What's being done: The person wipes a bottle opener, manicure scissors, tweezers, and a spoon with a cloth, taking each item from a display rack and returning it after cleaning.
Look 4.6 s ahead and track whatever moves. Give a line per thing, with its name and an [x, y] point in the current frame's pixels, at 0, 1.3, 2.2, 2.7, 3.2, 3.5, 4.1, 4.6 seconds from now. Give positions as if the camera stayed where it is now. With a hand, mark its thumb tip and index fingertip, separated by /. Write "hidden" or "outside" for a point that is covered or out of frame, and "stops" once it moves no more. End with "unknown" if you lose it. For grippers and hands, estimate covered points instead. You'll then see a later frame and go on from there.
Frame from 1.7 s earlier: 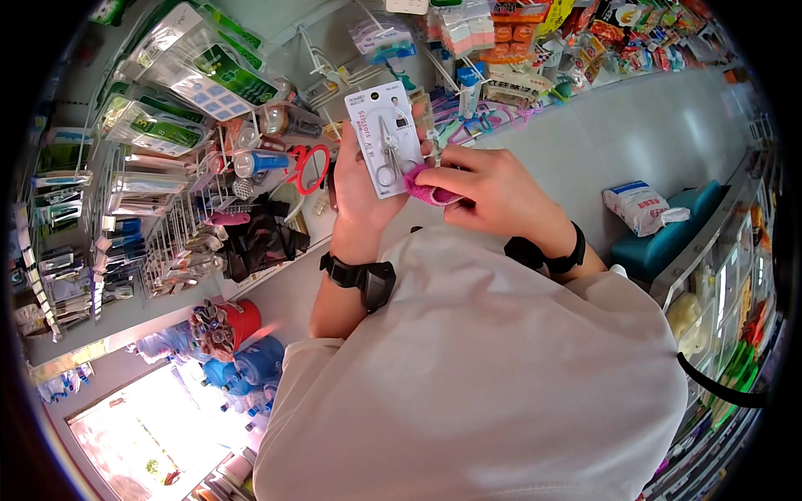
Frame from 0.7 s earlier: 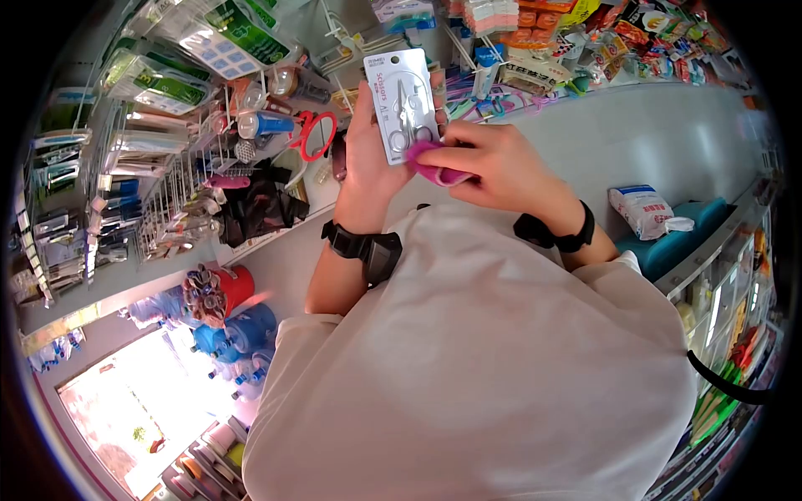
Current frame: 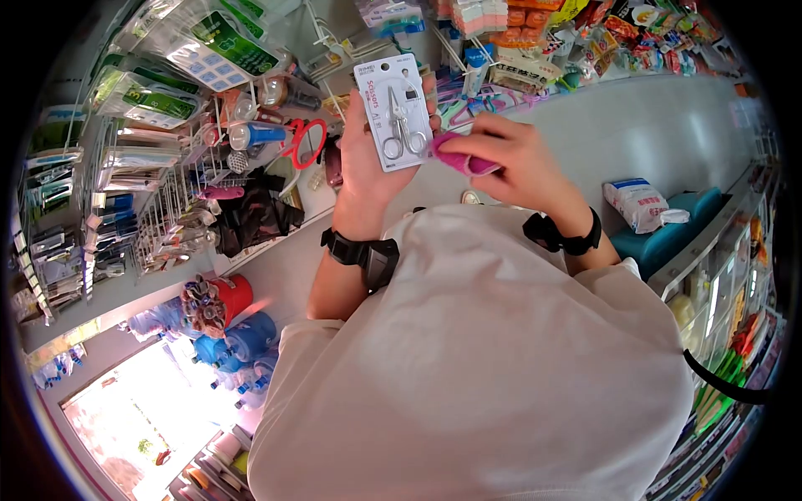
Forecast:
manicure scissors in white blister pack: [395, 113] [417, 100] [425, 114] [423, 117] [426, 118] [427, 120] [431, 122] [454, 114]
magenta cleaning cloth: [462, 155] [460, 144] [498, 137] [493, 138] [495, 139] [494, 143] [500, 159] [511, 152]
left hand: [351, 89]/[413, 71] [443, 110]/[429, 86] [378, 90]/[454, 94] [379, 95]/[455, 102] [381, 97]/[457, 110] [379, 99]/[456, 110] [380, 101]/[460, 113] [358, 118]/[373, 135]
right hand: [477, 171]/[450, 144] [444, 100]/[439, 97] [495, 95]/[481, 95] [493, 93]/[474, 96] [493, 97]/[472, 105] [491, 100]/[473, 108] [476, 122]/[467, 123] [489, 113]/[487, 113]

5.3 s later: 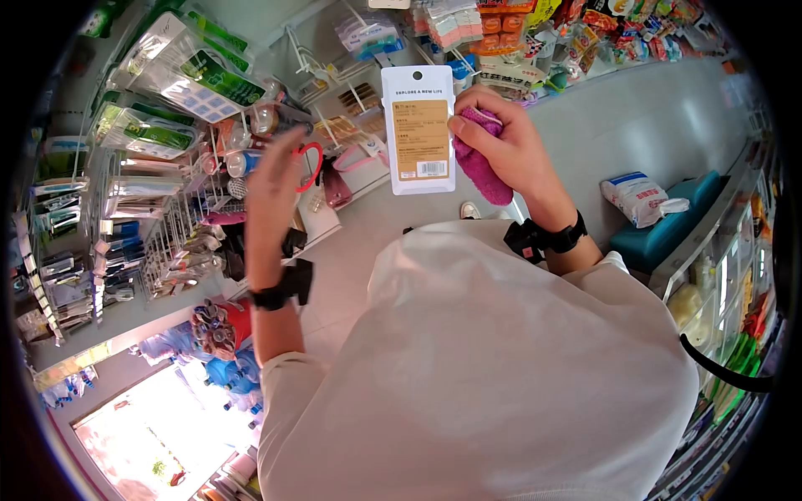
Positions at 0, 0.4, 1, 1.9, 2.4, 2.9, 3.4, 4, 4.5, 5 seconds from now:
manicure scissors in white blister pack: [420, 130] [410, 133] [409, 136] [400, 120] [388, 114] [394, 111] [404, 109] [395, 98] [386, 122] [380, 131]
magenta cleaning cloth: [482, 158] [472, 156] [470, 159] [462, 143] [453, 137] [458, 136] [467, 134] [466, 123] [455, 143] [448, 152]
right hand: [452, 124]/[454, 121] [444, 126]/[445, 122] [441, 133]/[446, 128] [432, 116]/[437, 110] [422, 109]/[427, 102] [429, 112]/[435, 106] [438, 110]/[442, 102] [434, 93]/[437, 84] [422, 113]/[426, 105] [416, 121]/[419, 115]

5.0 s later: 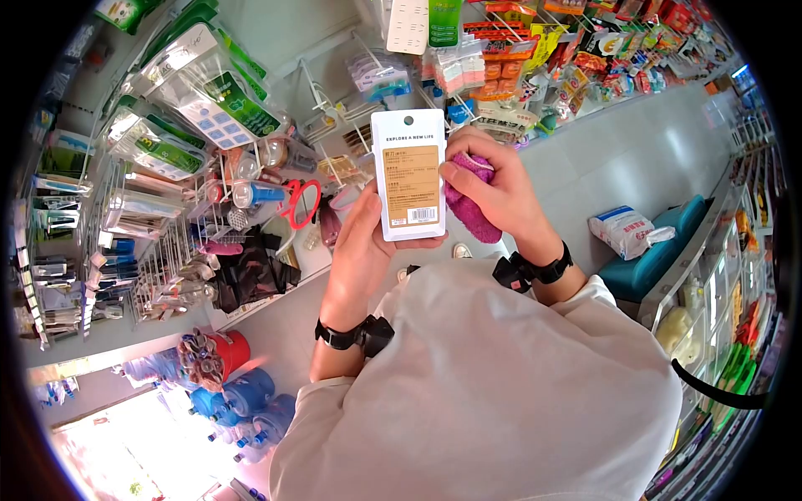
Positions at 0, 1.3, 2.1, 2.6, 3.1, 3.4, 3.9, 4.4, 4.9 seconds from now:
manicure scissors in white blister pack: [410, 175] [339, 204] [326, 216] [325, 221] [332, 210] [368, 181] [474, 132] [526, 123] [516, 123]
magenta cleaning cloth: [471, 198] [388, 230] [369, 246] [371, 252] [381, 238] [424, 205] [534, 152] [579, 140] [605, 137]
left hand: [372, 191]/[406, 168] [301, 220]/[338, 196] [288, 233]/[325, 210] [287, 238]/[325, 214] [293, 225]/[329, 198] [329, 197]/[366, 172] [455, 134]/[474, 123] [526, 126]/[523, 115] [546, 138]/[535, 113]
right hand: [444, 169]/[446, 163] [363, 199]/[367, 195] [346, 214]/[352, 210] [347, 218]/[353, 213] [353, 205]/[361, 200] [398, 171]/[401, 169] [512, 122]/[508, 122] [560, 117]/[558, 115] [593, 122]/[590, 116]

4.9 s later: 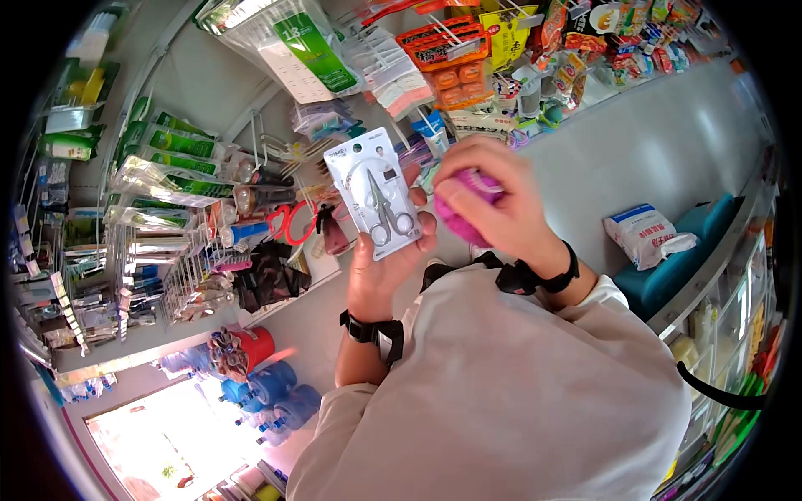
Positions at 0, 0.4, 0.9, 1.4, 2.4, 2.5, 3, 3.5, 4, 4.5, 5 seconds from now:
manicure scissors in white blister pack: [373, 194] [380, 193] [371, 192] [255, 180] hidden hidden hidden hidden hidden hidden hidden
magenta cleaning cloth: [466, 207] [486, 203] [408, 116] [308, 194] hidden hidden hidden hidden hidden hidden hidden
left hand: [356, 236]/[407, 169] [341, 233]/[424, 173] [327, 237]/[387, 170] [276, 222]/[301, 174] [269, 205]/[284, 193] [267, 206]/[282, 196] [276, 200]/[285, 194] [287, 199]/[297, 195] stops
right hand: [441, 192]/[443, 179] [466, 175]/[469, 164] [391, 119]/[380, 96] [236, 184]/[244, 173] unknown

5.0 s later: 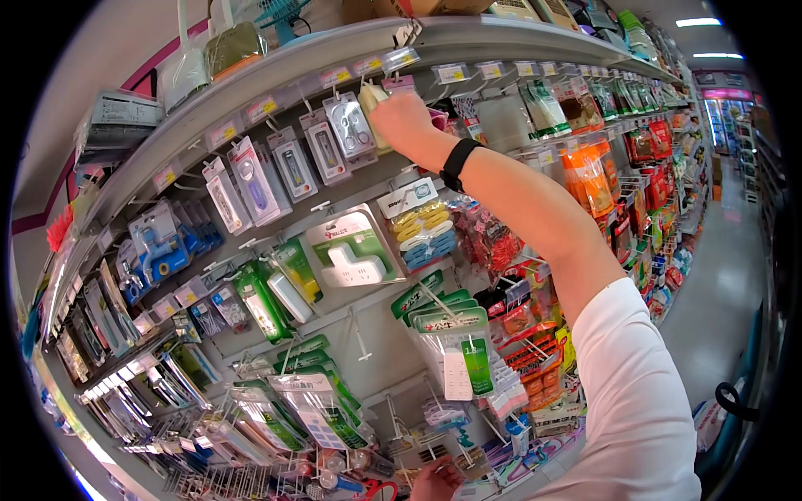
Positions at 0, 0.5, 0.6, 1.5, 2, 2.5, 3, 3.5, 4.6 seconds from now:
magenta cleaning cloth: [437, 120] [426, 122] [432, 128] [488, 461] [518, 436] [517, 428] [522, 425] [529, 413] [500, 395]
tweezers in cream pouch: [376, 113] [370, 100] [371, 104] [441, 421] [451, 425] [462, 428] [473, 425] [480, 420] [494, 409]
left hand: [437, 460]/[445, 458] [433, 462]/[444, 460] [433, 462]/[444, 460] [410, 415]/[452, 392] [426, 414]/[465, 397] [435, 416]/[480, 399] [444, 414]/[492, 398] [453, 412]/[490, 400] [476, 403]/[497, 392]
right hand: [391, 123]/[390, 122] [377, 126]/[376, 126] [382, 134]/[381, 133] [469, 442]/[469, 447] [518, 418]/[512, 409] [519, 414]/[517, 401] [525, 413]/[522, 400] [535, 403]/[536, 390] [496, 398]/[497, 378]

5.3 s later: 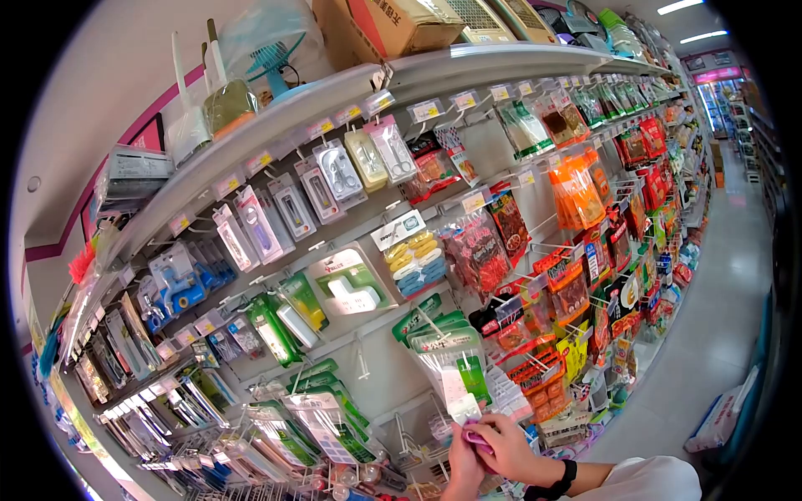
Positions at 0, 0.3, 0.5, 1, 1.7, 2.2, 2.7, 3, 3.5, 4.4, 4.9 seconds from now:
magenta cleaning cloth: [477, 437] [487, 423] [481, 434] [518, 462] [518, 374] [454, 203] [446, 245] [460, 258] [489, 305] [479, 371] [493, 450]
tweezers in cream pouch: [471, 423] [483, 428] [476, 421] [463, 429] [474, 321] [414, 158] [382, 177] [392, 176] [403, 216] [401, 355] [427, 428]
left hand: [450, 421]/[475, 405] [467, 425]/[487, 414] [460, 428]/[481, 415] [438, 424]/[469, 407] [446, 435]/[458, 445] [444, 450]/[450, 460] [441, 456]/[446, 463] [447, 456]/[451, 462] [447, 456]/[455, 461] [428, 442]/[434, 426] [420, 440]/[441, 433]
right hand: [477, 446]/[471, 427] [486, 423]/[483, 402] [482, 444]/[481, 425] [496, 450]/[494, 444] [502, 344]/[499, 351] [439, 176]/[440, 176] [427, 208]/[422, 201] [439, 221]/[433, 214] [463, 268]/[466, 263] [470, 359]/[466, 354] [476, 459]/[474, 443]

